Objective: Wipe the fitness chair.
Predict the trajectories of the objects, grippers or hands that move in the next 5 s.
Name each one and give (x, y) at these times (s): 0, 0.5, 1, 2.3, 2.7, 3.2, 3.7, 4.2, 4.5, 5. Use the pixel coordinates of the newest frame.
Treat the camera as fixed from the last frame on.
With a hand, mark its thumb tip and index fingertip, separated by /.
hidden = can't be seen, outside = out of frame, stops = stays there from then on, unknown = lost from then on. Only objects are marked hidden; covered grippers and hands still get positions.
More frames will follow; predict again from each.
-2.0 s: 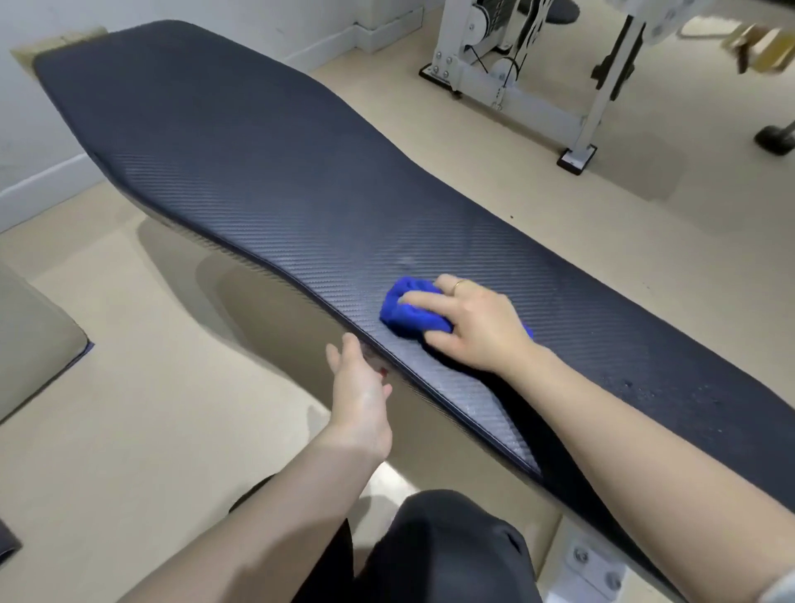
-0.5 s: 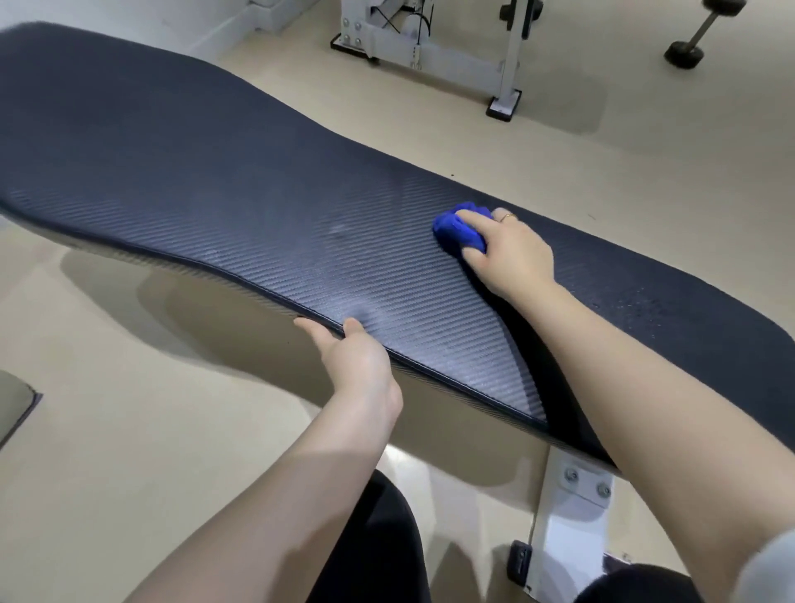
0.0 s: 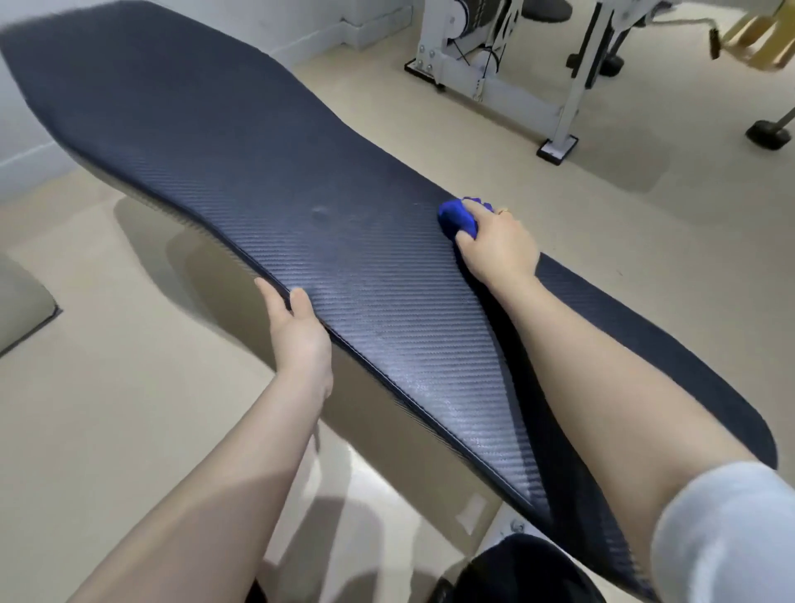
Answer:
blue towel: (461, 218) (487, 210) (463, 291) (501, 418) (560, 353) (559, 359) (562, 425) (571, 418) (578, 533) (623, 513)
left hand: (296, 289)/(259, 278) (377, 348)/(318, 328) (379, 350)/(319, 322) (419, 398)/(387, 385) (449, 386)/(387, 398) (451, 382)/(383, 402) (450, 383)/(388, 398) (421, 428)/(397, 414) (481, 445)/(448, 428) (499, 429)/(434, 436)
right hand: (463, 234)/(457, 206) (489, 225)/(481, 199) (472, 308)/(450, 276) (512, 448)/(475, 399) (567, 371)/(551, 335) (569, 377)/(544, 339) (585, 445)/(542, 405) (582, 437)/(558, 398) (594, 567)/(546, 520) (646, 544)/(601, 483)

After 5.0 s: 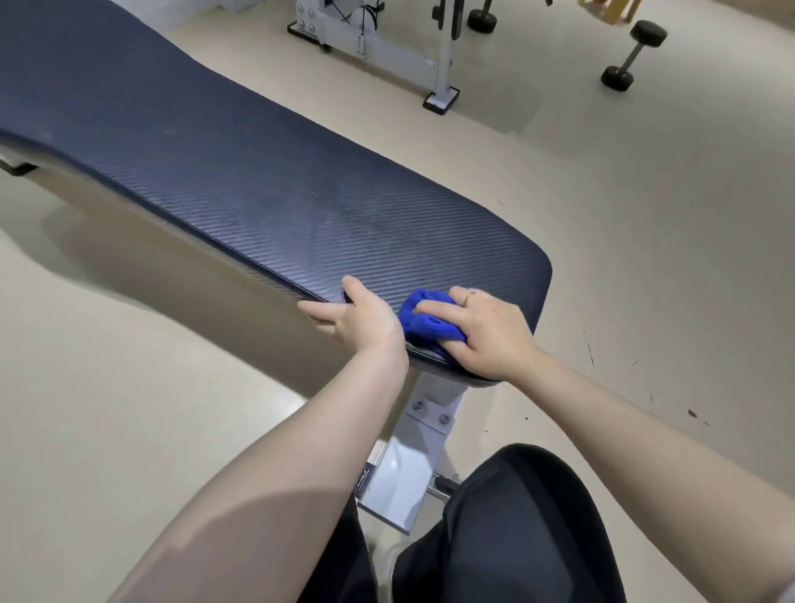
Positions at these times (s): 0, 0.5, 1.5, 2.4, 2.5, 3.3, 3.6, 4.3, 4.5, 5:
blue towel: (430, 317) (474, 265) (470, 206) (421, 321) (425, 308) (525, 353) (537, 316) (511, 222) (463, 185) (407, 165)
left hand: (340, 280)/(299, 306) (344, 286)/(301, 305) (332, 315)/(300, 315) (330, 312)/(301, 304) (330, 311)/(300, 302) (445, 295)/(365, 352) (466, 277)/(377, 350) (340, 248)/(272, 252) (340, 161)/(292, 141) (307, 160)/(251, 121)
right hand: (442, 330)/(417, 303) (478, 279)/(466, 252) (480, 217)/(465, 192) (426, 348)/(396, 316) (440, 325)/(406, 297) (531, 317)/(516, 319) (540, 282)/(527, 292) (510, 228)/(502, 238) (468, 192)/(451, 199) (400, 156)/(406, 184)

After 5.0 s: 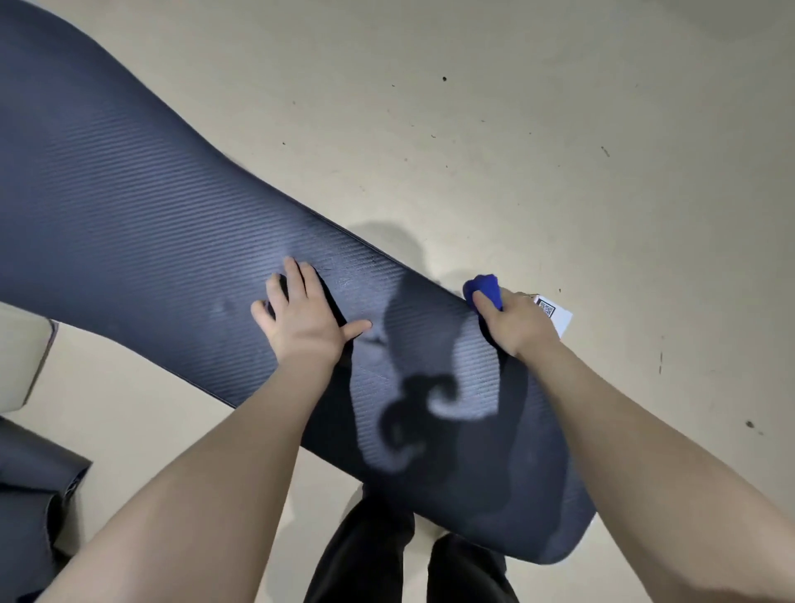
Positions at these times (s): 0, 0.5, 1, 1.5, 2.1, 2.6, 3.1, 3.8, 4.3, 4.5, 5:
blue towel: (484, 292) (393, 233) (329, 202) (208, 122) outside outside outside outside (42, 281) (51, 281) (119, 302)
left hand: (369, 315)/(299, 258) (345, 293)/(306, 257) (168, 183)/(177, 164) (41, 100)/(49, 70) outside outside outside outside outside outside outside
right hand: (477, 290)/(481, 311) (390, 231)/(397, 252) (331, 207)/(335, 219) (215, 122)/(218, 137) outside outside outside outside (55, 331)/(59, 320) (67, 319)/(63, 319) (136, 349)/(142, 342)

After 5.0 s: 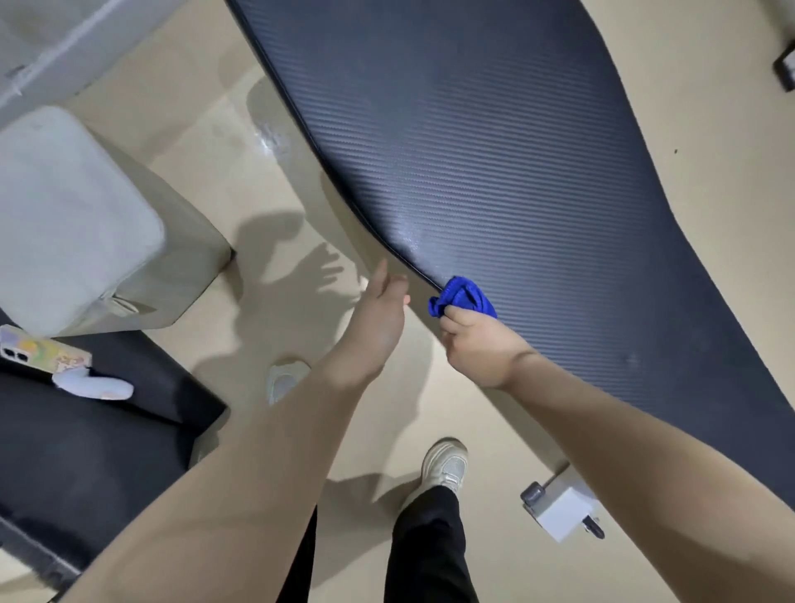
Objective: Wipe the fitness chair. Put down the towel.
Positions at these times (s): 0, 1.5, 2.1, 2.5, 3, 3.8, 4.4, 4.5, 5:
blue towel: (462, 300) (611, 444) (662, 515) (704, 576) outside outside outside outside hidden
left hand: (402, 276)/(390, 255) (614, 450)/(607, 440) (617, 489)/(592, 460) (677, 547)/(653, 528) (728, 583)/(730, 577) outside outside outside unknown
right hand: (483, 357)/(483, 349) (594, 495)/(584, 480) (643, 552)/(641, 554) outside outside outside outside outside unknown

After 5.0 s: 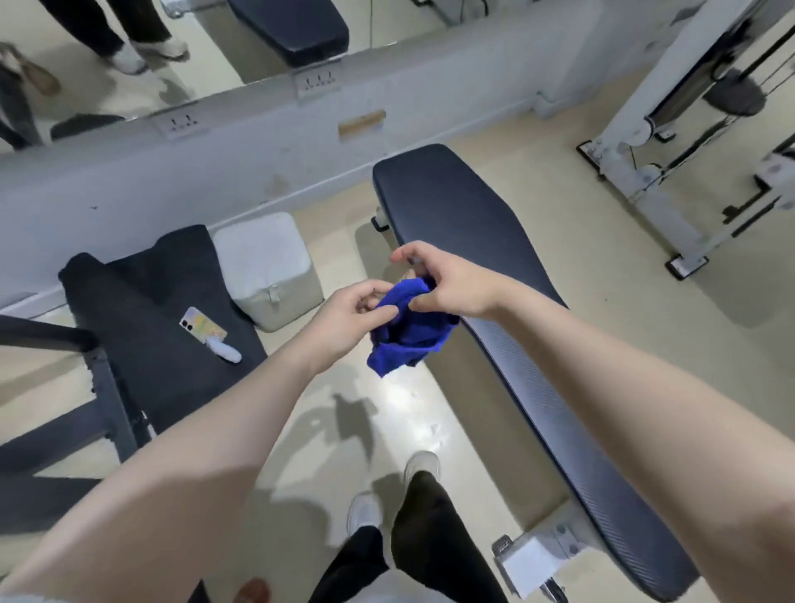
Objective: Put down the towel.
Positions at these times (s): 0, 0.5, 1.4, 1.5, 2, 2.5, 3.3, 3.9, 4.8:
blue towel: (410, 326) (331, 243) (225, 178) (226, 168) (248, 154) (259, 151) (253, 171) (239, 198) (265, 248)
left hand: (397, 311)/(405, 301) (333, 219)/(338, 223) (215, 168)/(215, 175) (213, 171)/(205, 178) (238, 164)/(232, 175) (216, 163)/(219, 162) (233, 163)/(245, 167) (204, 203)/(206, 195) (244, 259)/(233, 259)
right hand: (410, 303)/(392, 263) (335, 223)/(316, 201) (240, 156)/(232, 155) (239, 153)/(230, 158) (237, 125)/(256, 125) (309, 127)/(299, 136) (286, 192)/(269, 194) (262, 181)/(254, 171) (285, 243)/(293, 242)

